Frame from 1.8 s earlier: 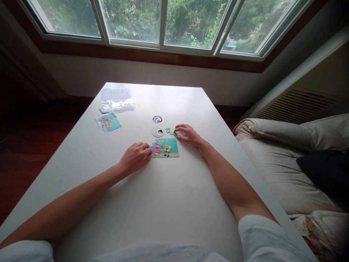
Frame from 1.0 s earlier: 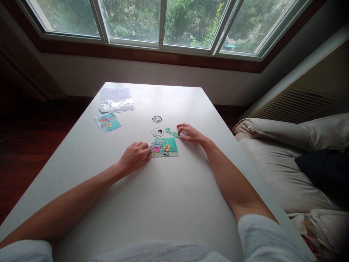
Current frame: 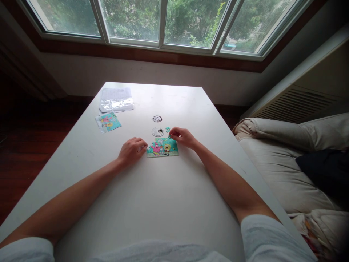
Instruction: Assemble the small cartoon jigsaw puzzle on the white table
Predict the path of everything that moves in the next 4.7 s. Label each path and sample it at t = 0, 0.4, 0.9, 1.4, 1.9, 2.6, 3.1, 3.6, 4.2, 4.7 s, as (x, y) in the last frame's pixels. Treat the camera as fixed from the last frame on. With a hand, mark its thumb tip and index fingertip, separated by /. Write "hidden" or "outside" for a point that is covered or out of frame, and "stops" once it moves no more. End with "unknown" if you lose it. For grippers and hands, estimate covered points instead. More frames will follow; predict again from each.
partly assembled cartoon jigsaw puzzle: (162, 148) (164, 149) (166, 154) (167, 154) (163, 151) (159, 147) stops
small turquoise puzzle piece: hidden hidden hidden hidden (177, 131) (178, 132) (163, 137) (153, 142) (147, 139) (143, 140)
left hand: (145, 146)/(147, 148) (151, 154)/(155, 152) (152, 159)/(157, 156) (153, 157)/(157, 157) (150, 152)/(152, 154) (149, 149)/(150, 147) (148, 144)/(151, 145) (152, 143)/(152, 143) (145, 141)/(146, 140) (142, 141)/(142, 141)
right hand: (172, 137)/(170, 136) (173, 134)/(174, 133) (174, 132)/(172, 129) (171, 133)/(169, 131) (179, 130)/(177, 129) (180, 134)/(180, 132) (166, 138)/(164, 135) (156, 143)/(159, 141) (159, 143)/(160, 143) (161, 145)/(159, 145)

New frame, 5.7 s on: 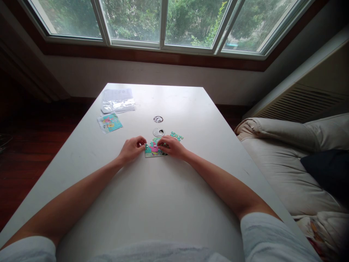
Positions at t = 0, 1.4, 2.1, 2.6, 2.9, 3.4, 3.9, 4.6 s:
partly assembled cartoon jigsaw puzzle: (158, 148) (158, 148) (162, 152) (162, 153) (162, 153) (162, 153) (162, 153) (165, 152)
left hand: (145, 146)/(146, 145) (146, 147)/(146, 149) (147, 151)/(148, 152) (145, 146)/(148, 149) (144, 145)/(147, 147) (145, 146)/(147, 148) (146, 146)/(147, 148) (155, 164)/(160, 158)
right hand: (160, 147)/(158, 147) (158, 148)/(158, 149) (176, 135)/(173, 134) (173, 137)/(171, 136) (174, 137)/(172, 136) (174, 137)/(171, 135) (174, 136)/(171, 133) (174, 137)/(172, 136)

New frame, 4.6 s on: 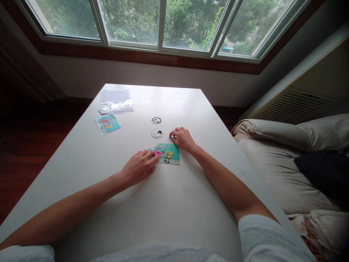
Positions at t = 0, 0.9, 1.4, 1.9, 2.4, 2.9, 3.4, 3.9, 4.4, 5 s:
partly assembled cartoon jigsaw puzzle: (164, 154) (170, 157) (170, 158) (172, 162) (172, 163) (172, 163) (170, 159) stops
small turquoise puzzle piece: (171, 137) (163, 143) (160, 144) (160, 149) (160, 149) (161, 149) (167, 139) hidden hidden hidden
left hand: (154, 166)/(159, 160) (157, 171)/(164, 159) (158, 172)/(163, 159) (157, 171)/(163, 164) (157, 170)/(164, 163) (158, 170)/(164, 164) (157, 168)/(164, 162) (155, 168)/(162, 161) stops
right hand: (172, 138)/(171, 137) (163, 143)/(162, 143) (161, 143)/(159, 143) (161, 147)/(160, 146) (162, 148)/(161, 148) (161, 148)/(162, 148) (167, 138)/(167, 140) (181, 139)/(178, 140) (182, 138)/(180, 137) (182, 142)/(180, 140)

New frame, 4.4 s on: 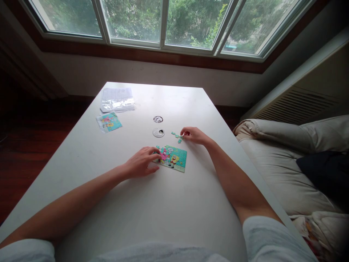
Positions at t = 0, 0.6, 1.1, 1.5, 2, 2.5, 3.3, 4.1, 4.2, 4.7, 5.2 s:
turquoise corner puzzle piece: (173, 133) (173, 133) (173, 133) (173, 133) (173, 133) (172, 136) (167, 137) (164, 142) (164, 142) (163, 145) (162, 147)
right hand: (184, 137)/(182, 137) (184, 141)/(182, 139) (180, 142)/(177, 141) (176, 142)/(177, 141) (178, 134)/(175, 132) (173, 138)/(172, 137) (169, 138)/(167, 136) (165, 142)/(162, 139) (165, 143)/(162, 140) (165, 146)/(161, 144) (164, 146)/(161, 146)

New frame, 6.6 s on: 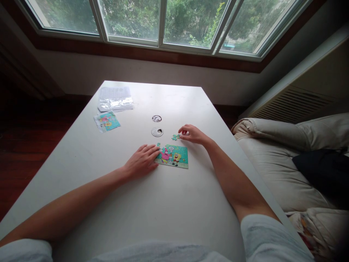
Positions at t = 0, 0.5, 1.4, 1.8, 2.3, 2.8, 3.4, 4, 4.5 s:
small turquoise puzzle piece: (174, 138) (174, 138) (174, 138) (174, 138) (174, 139) (170, 141) (171, 141) (168, 141) (161, 146)
left hand: (158, 163)/(162, 153) (158, 162)/(161, 153) (154, 159)/(157, 155) stops
right hand: (181, 137)/(179, 135) (179, 140)/(180, 137) (174, 138)/(170, 136) (178, 133)/(177, 133) (177, 137)/(175, 136) (173, 139)/(172, 138) (170, 142)/(170, 139) (169, 141)/(166, 140) (162, 146)/(160, 145)

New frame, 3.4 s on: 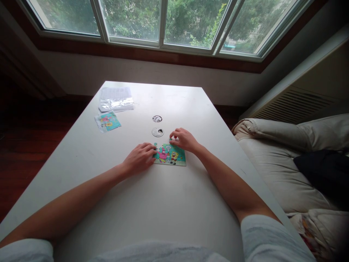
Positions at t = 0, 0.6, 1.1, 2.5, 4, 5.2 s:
small turquoise puzzle piece: (171, 141) (168, 141) (161, 146) (162, 145) hidden hidden
small teal puzzle piece: (178, 135) (178, 135) (178, 135) (178, 135) (171, 138) (171, 139)
right hand: (171, 142)/(171, 139) (169, 141)/(167, 140) (163, 146)/(161, 145) (177, 132)/(174, 132) (177, 136)/(174, 135) (175, 138)/(173, 136)

